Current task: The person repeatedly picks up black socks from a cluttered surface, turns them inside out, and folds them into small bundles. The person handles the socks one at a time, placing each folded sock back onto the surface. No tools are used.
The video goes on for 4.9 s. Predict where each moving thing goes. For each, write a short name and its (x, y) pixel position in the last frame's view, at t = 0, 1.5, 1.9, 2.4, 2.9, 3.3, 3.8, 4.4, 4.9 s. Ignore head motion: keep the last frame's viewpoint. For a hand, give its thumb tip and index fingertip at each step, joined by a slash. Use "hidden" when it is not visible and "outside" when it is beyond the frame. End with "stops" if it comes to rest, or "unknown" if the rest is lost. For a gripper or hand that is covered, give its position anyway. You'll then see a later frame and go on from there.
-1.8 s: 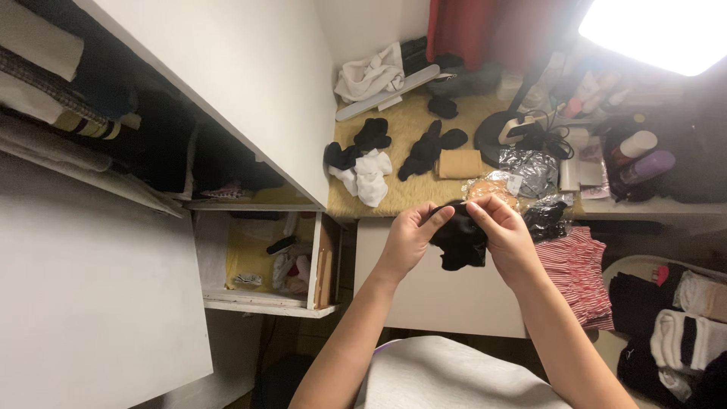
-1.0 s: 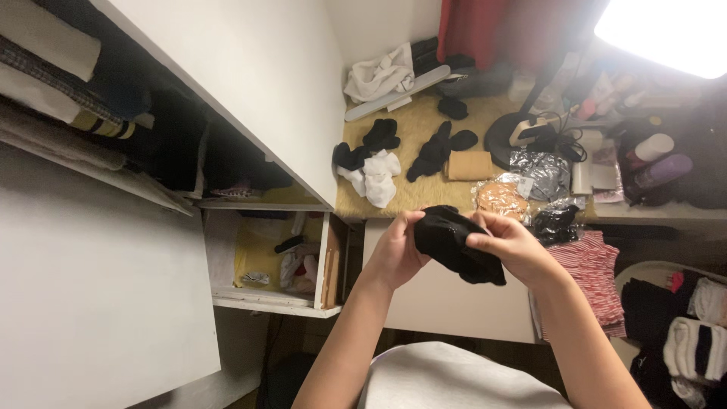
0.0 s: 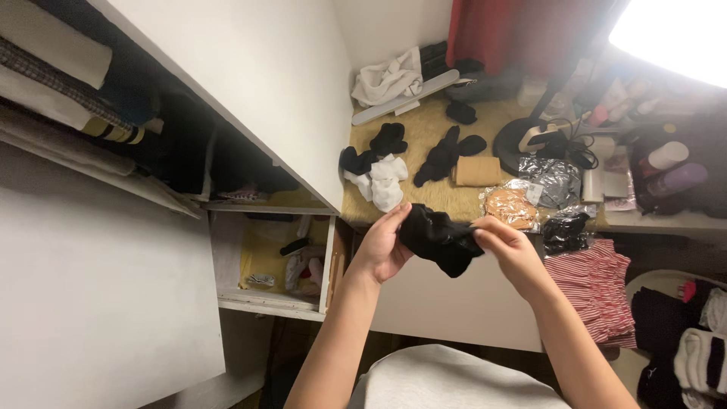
black sock with logo: (440, 239) (443, 229) (452, 224) (481, 219) (463, 237) (472, 231) (457, 229) (458, 228) (457, 212)
left hand: (404, 203)/(419, 206) (375, 211)/(386, 199) (366, 214)/(376, 209) (386, 220)/(388, 223) (407, 241)/(411, 232) (465, 229)/(453, 214) (450, 206)/(449, 200) (441, 206)/(441, 195) (456, 217)/(451, 205)
right hand: (477, 233)/(468, 235) (494, 252)/(493, 240) (537, 218)/(529, 219) (585, 184)/(570, 182) (518, 203)/(501, 208) (487, 205)/(484, 211) (465, 242)/(461, 207) (464, 236)/(465, 205) (470, 221)/(476, 216)

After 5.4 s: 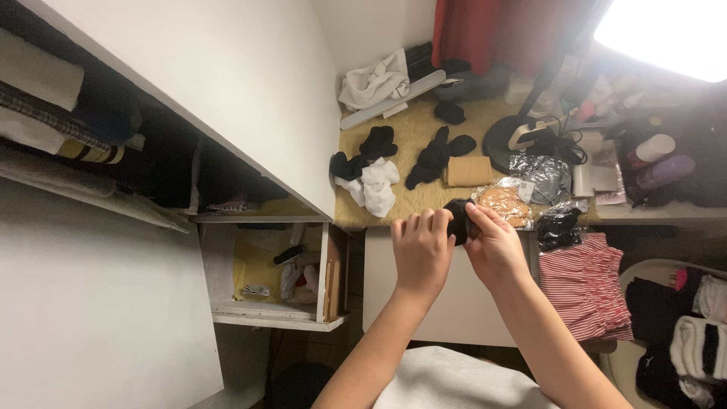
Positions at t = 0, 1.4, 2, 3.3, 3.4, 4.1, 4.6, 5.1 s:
black sock with logo: (458, 219) (462, 235) (465, 231) (477, 230) (467, 224) (467, 228) (458, 228) (466, 234)
left hand: (449, 234)/(447, 220) (395, 225)/(411, 224) (376, 217)/(390, 216) (404, 225)/(422, 233) (388, 217)/(410, 221) (385, 217)/(401, 216) (397, 208)/(417, 204) (424, 231)/(436, 226)
right hand: (474, 205)/(468, 204) (526, 211)/(518, 217) (545, 206)/(525, 217) (552, 211)/(523, 199) (540, 212)/(515, 197) (539, 220)/(529, 213) (506, 233)/(503, 220) (513, 213)/(495, 211)

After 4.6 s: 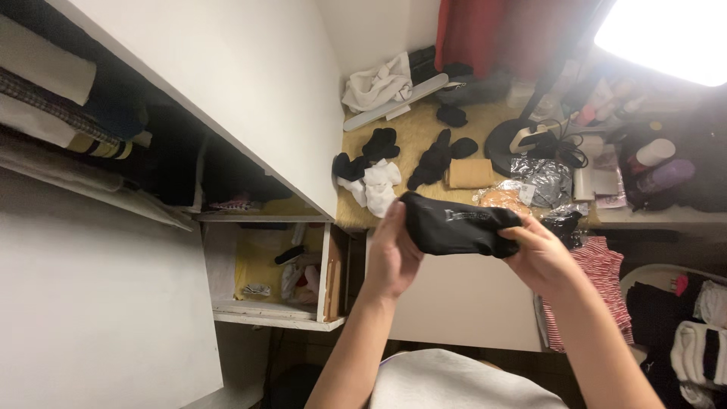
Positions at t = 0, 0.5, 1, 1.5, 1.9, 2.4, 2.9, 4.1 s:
black sock with logo: (459, 227) (467, 233) (453, 241) (441, 242) (423, 242) (448, 245) (451, 259) (448, 254)
left hand: (398, 206)/(418, 202) (425, 230)/(438, 224) (390, 222)/(398, 209) (398, 202)/(403, 202) (380, 200)/(391, 201) (406, 207)/(425, 209) (434, 223)/(444, 225) (434, 226)/(438, 226)
right hand: (507, 232)/(504, 219) (514, 213)/(496, 211) (501, 216)/(484, 223) (470, 227)/(466, 232) (461, 256)/(444, 255) (491, 236)/(473, 247) (468, 250)/(462, 233) (469, 243)/(469, 232)

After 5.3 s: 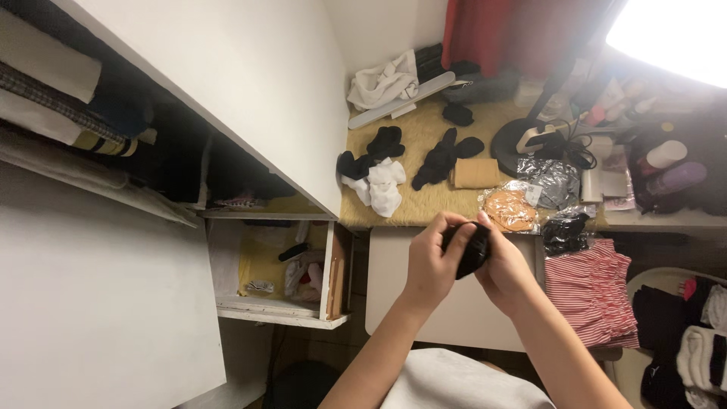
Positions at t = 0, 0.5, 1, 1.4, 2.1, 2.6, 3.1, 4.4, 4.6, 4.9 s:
black sock with logo: (469, 248) (465, 235) (467, 244) (496, 234) (486, 244) (500, 234) (492, 239) (479, 248) (482, 250) (476, 261)
left hand: (473, 228)/(468, 226) (453, 212)/(453, 224) (468, 212)/(450, 228) (485, 246)/(465, 241) (461, 232)/(470, 232) (479, 249)/(465, 236) (472, 239)/(473, 233) (460, 223)/(466, 231) (471, 226)/(475, 226) (478, 233)/(483, 244)
right hand: (488, 219)/(470, 226) (465, 237)/(454, 228) (485, 231)/(462, 227) (531, 216)/(512, 215) (522, 220)/(496, 224) (541, 211)/(521, 215) (527, 216)/(500, 220) (489, 218)/(479, 225) (493, 221)/(487, 226) (482, 232)/(492, 214)

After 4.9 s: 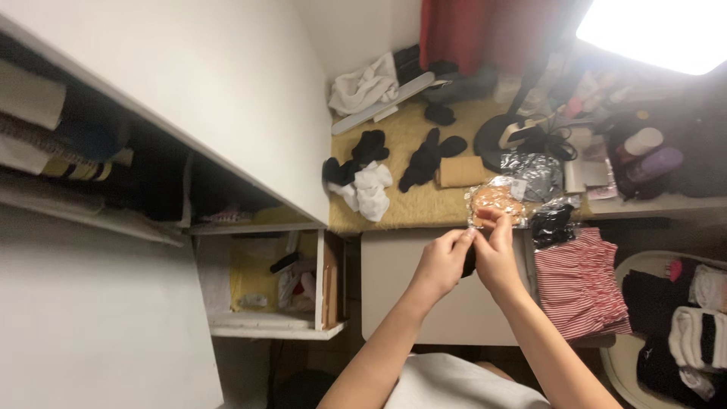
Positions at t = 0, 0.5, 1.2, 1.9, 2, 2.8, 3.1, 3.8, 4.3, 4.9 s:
black sock with logo: (469, 259) (458, 215) (503, 207) (520, 204) (518, 205) (521, 221) (507, 225) (472, 182) (455, 116) (456, 124)
left hand: (469, 231)/(474, 241) (452, 195)/(463, 199) (501, 187)/(498, 195) (514, 181)/(507, 195) (511, 180)/(505, 193) (512, 197)/(520, 198) (502, 191)/(500, 198) (480, 187)/(478, 173) (454, 122)/(450, 113) (388, 156)/(369, 133)
right hand: (473, 229)/(483, 210) (516, 231)/(511, 225) (517, 200)/(512, 199) (538, 198)/(528, 200) (538, 196)/(526, 198) (532, 199)/(536, 188) (521, 208)/(528, 196) (486, 181)/(481, 190) (495, 206)/(488, 204) (496, 241)/(489, 241)

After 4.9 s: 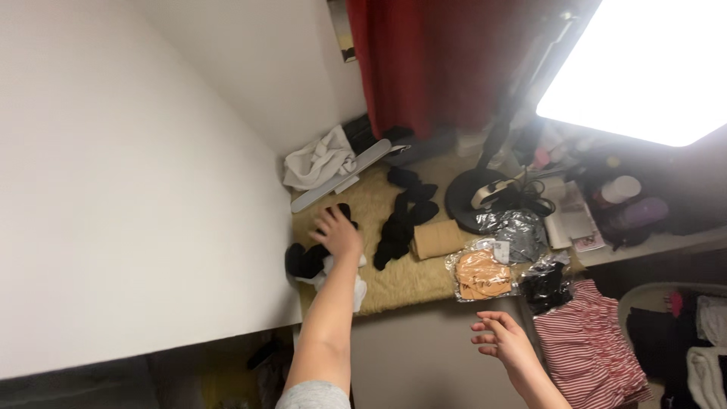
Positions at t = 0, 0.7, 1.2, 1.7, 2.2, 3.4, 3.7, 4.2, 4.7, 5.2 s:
plain black sock: (342, 216) (339, 242) (415, 351) (423, 356) (486, 376) outside outside outside stops
black ankle sock: (303, 261) (303, 261) (303, 261) (303, 261) (300, 254) (429, 335) (438, 330) (440, 360) (438, 359) (445, 348)
left hand: (358, 230)/(333, 208) (335, 228)/(339, 225) (390, 320)/(390, 328) (388, 288)/(392, 304) (315, 274)/(312, 257) (388, 320)/(416, 324) (374, 322)/(378, 301) (367, 346)/(364, 340) (369, 341)/(361, 324) (375, 339)/(388, 337)
right hand: (488, 319)/(480, 316) (470, 324)/(458, 317) (461, 321)/(441, 327) (480, 318)/(454, 327) (497, 328)/(484, 334) (474, 307)/(455, 299) (497, 305)/(473, 306) (505, 340)/(516, 345) (524, 355)/(521, 353) (509, 326)/(512, 317)

